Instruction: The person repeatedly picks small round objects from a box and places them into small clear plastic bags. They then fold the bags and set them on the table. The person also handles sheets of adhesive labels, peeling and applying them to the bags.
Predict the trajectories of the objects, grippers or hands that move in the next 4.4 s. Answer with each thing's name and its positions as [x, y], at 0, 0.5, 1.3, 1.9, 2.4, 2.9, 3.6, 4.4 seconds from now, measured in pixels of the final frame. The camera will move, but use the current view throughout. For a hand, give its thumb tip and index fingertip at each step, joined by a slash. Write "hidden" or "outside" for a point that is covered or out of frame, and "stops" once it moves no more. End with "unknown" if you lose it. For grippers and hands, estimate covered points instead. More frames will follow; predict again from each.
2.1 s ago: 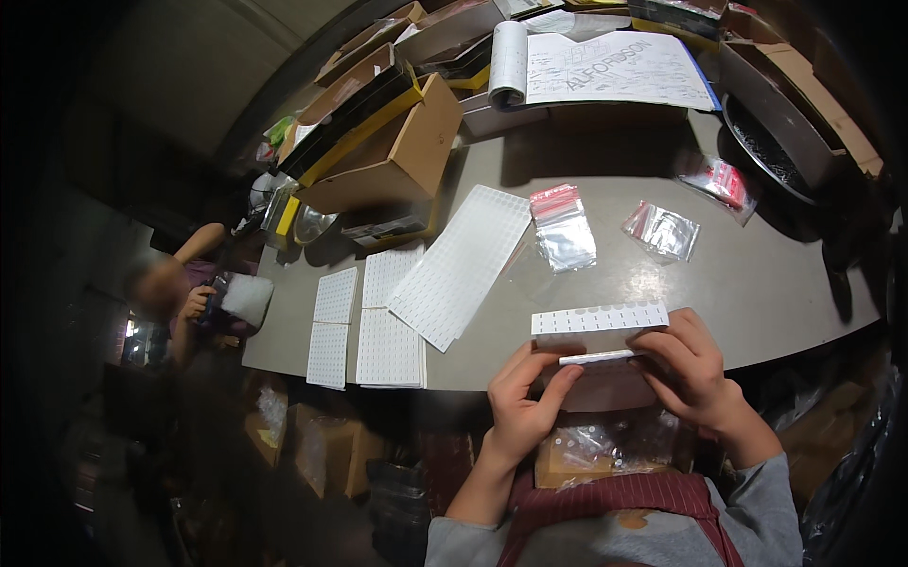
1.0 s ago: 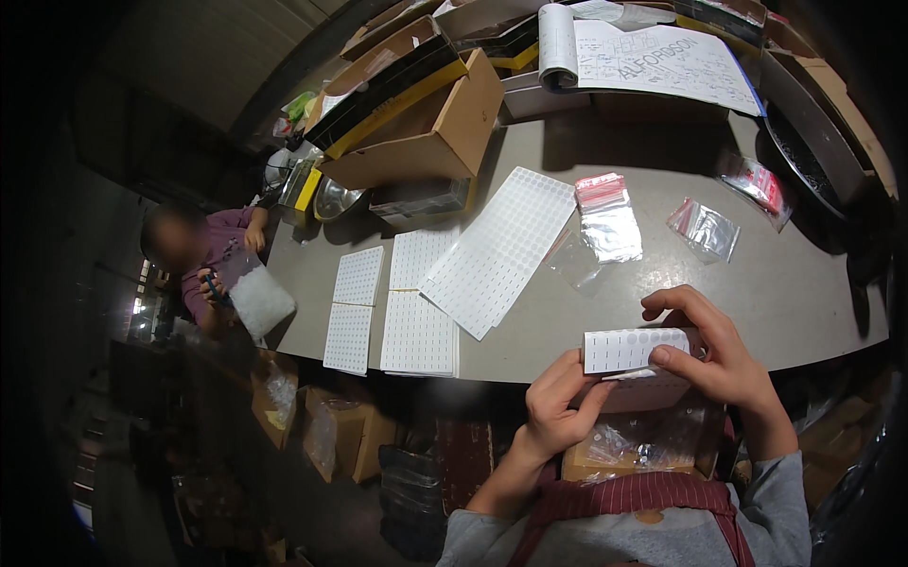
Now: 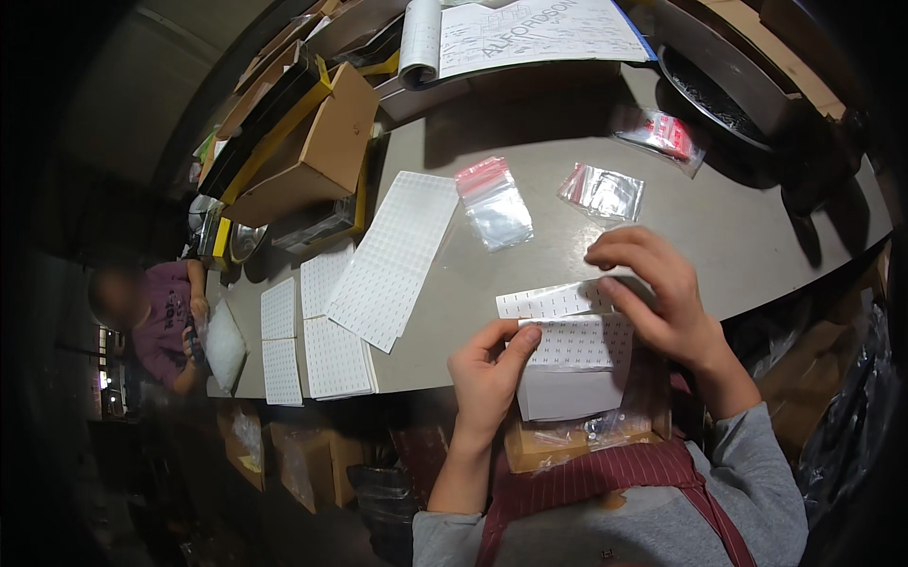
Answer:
folded white label sheet: [570, 340] [569, 334] [588, 353] [582, 339] [592, 334] [604, 349] stops
small clear zip bag: [461, 248] [461, 248] [461, 248] [461, 248] [461, 248] [461, 248] [471, 241] [580, 255]
left hand: [533, 330]/[533, 326] [540, 336]/[538, 329] [565, 328]/[562, 324] [556, 328]/[554, 322] [562, 329]/[560, 320] [576, 341]/[573, 330] [581, 340]/[580, 329] [572, 341]/[568, 330]
right hand: [610, 291]/[599, 262] [600, 322]/[595, 300] [586, 310]/[573, 285] [592, 317]/[574, 286] [617, 232]/[617, 221] [504, 252]/[504, 244] [499, 227]/[502, 218] [593, 207]/[586, 190]

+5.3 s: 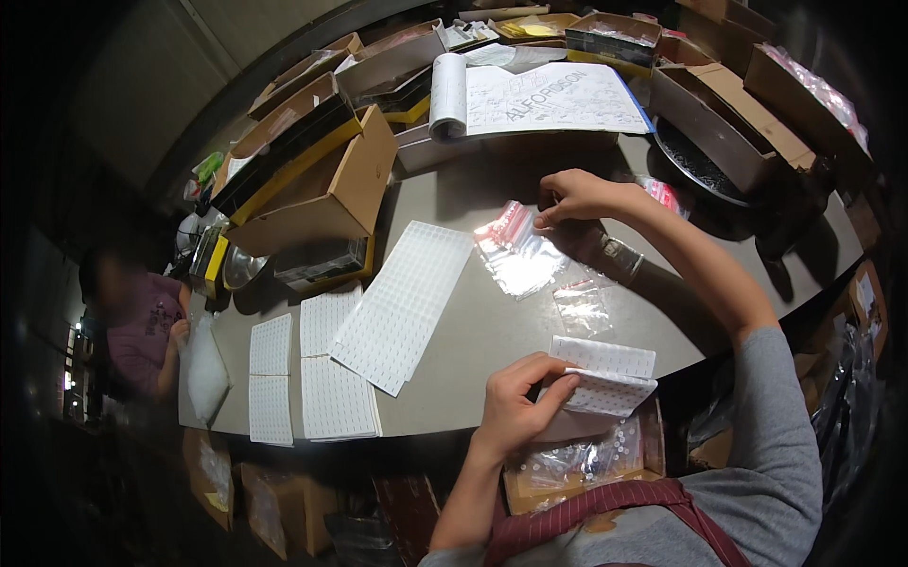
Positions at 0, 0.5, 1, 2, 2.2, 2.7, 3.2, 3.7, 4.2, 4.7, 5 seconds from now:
folded white label sheet: [604, 383] [596, 378] [593, 380] [585, 399] [595, 408] [594, 429] [590, 435] [506, 445] [550, 387] [594, 395] [594, 394]
small clear zip bag: [582, 306] [582, 306] [582, 306] [582, 306] [582, 306] [582, 306] [580, 312] [623, 354] hidden hidden hidden
left hand: [572, 379]/[568, 370] [565, 374]/[562, 368] [559, 373]/[559, 367] [553, 367]/[551, 372] [566, 380]/[561, 383] [568, 400]/[564, 403] [560, 403]/[560, 407] [442, 404]/[460, 410] [508, 379]/[510, 377] [574, 370]/[570, 369] [575, 366]/[571, 365]
right hand: [541, 235]/[549, 207] [548, 219]/[526, 198] [610, 268]/[578, 236] [607, 355]/[599, 337] [630, 308]/[629, 298] [614, 310]/[617, 291] [579, 316]/[577, 287] [619, 427]/[601, 399] [615, 370]/[610, 352] [582, 355]/[571, 333] [585, 349]/[573, 333]

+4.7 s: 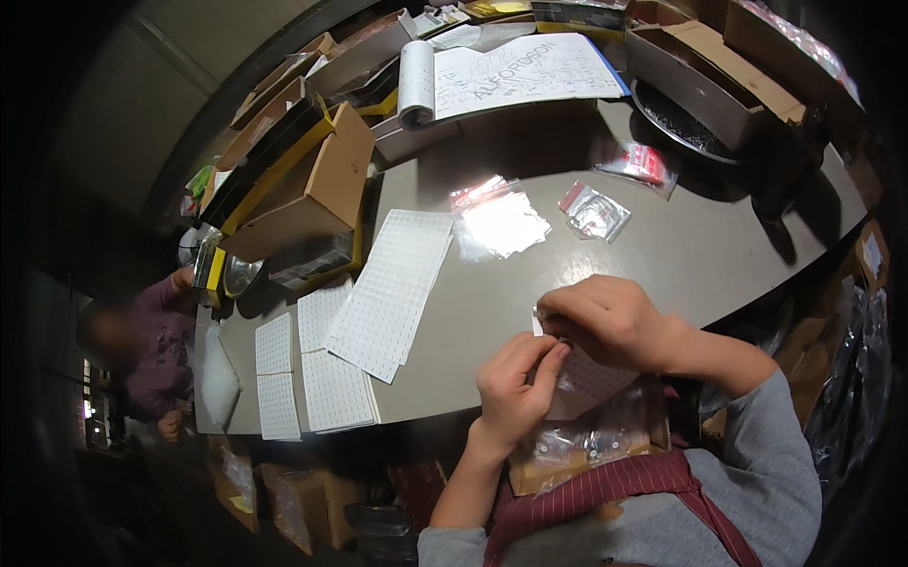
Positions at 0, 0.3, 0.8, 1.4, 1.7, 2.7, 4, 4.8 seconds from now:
folded white label sheet: [585, 371] [585, 370] [585, 355] [603, 381] [613, 394] [614, 385] [589, 345] [619, 371]
small clear zip bag: hidden hidden [586, 218] [574, 266] [575, 293] [555, 292] [568, 284] [574, 288]
thin bunch of clear zip bags: [594, 213] [594, 213] [579, 204] [569, 195] stops
left hand: [562, 347]/[557, 345] [563, 343]/[559, 341] [559, 340]/[556, 339] [572, 373]/[567, 370] [600, 382]/[593, 379] [609, 373]/[603, 371] [577, 326]/[571, 335] [595, 366]/[587, 366]
right hand: [570, 330]/[554, 308] [573, 324]/[556, 309] [590, 259]/[571, 232] [592, 245]/[563, 205] [594, 266]/[573, 224] [585, 302]/[568, 285] [613, 344]/[615, 325] [572, 280]/[577, 258]

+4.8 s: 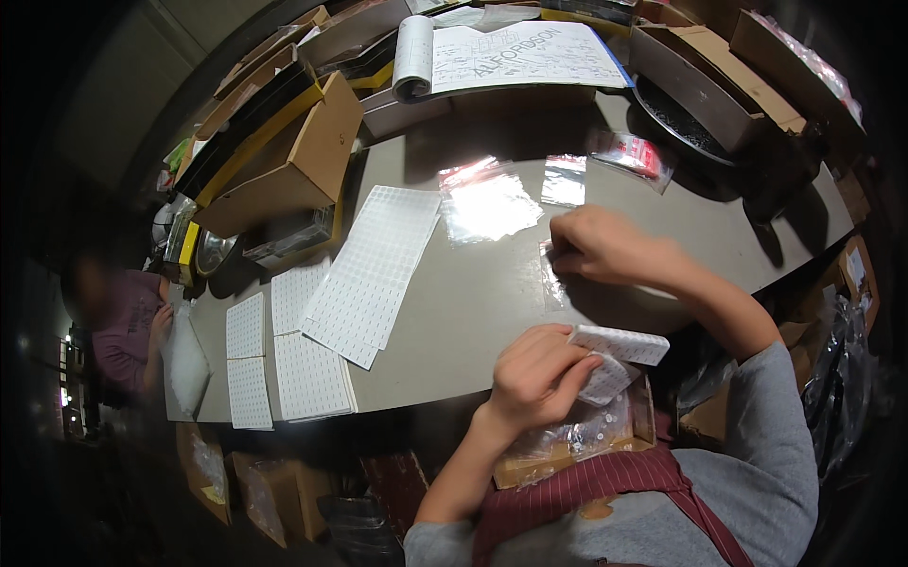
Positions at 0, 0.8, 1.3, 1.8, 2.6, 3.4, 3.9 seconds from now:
folded white label sheet: [610, 361] [526, 338] [519, 346] [504, 341] [558, 377] [569, 391] [564, 357]
small clear zip bag: hidden [560, 188] [564, 239] [536, 245] [492, 285] stops
thin bunch of clear zip bags: [563, 181] [554, 189] [566, 234] [550, 233] [557, 234] [533, 276] [524, 248]
left hand: [585, 356]/[578, 356] [475, 319]/[478, 325] [465, 330]/[469, 333] [445, 336]/[450, 340] [527, 363]/[526, 355] [542, 373]/[534, 371] [532, 334]/[531, 339]
right hand: [561, 267]/[566, 245] [555, 174]/[555, 163] [549, 215]/[563, 218] [551, 217]/[539, 203] [571, 194]/[548, 167] [507, 257]/[519, 257] [538, 200]/[541, 213]

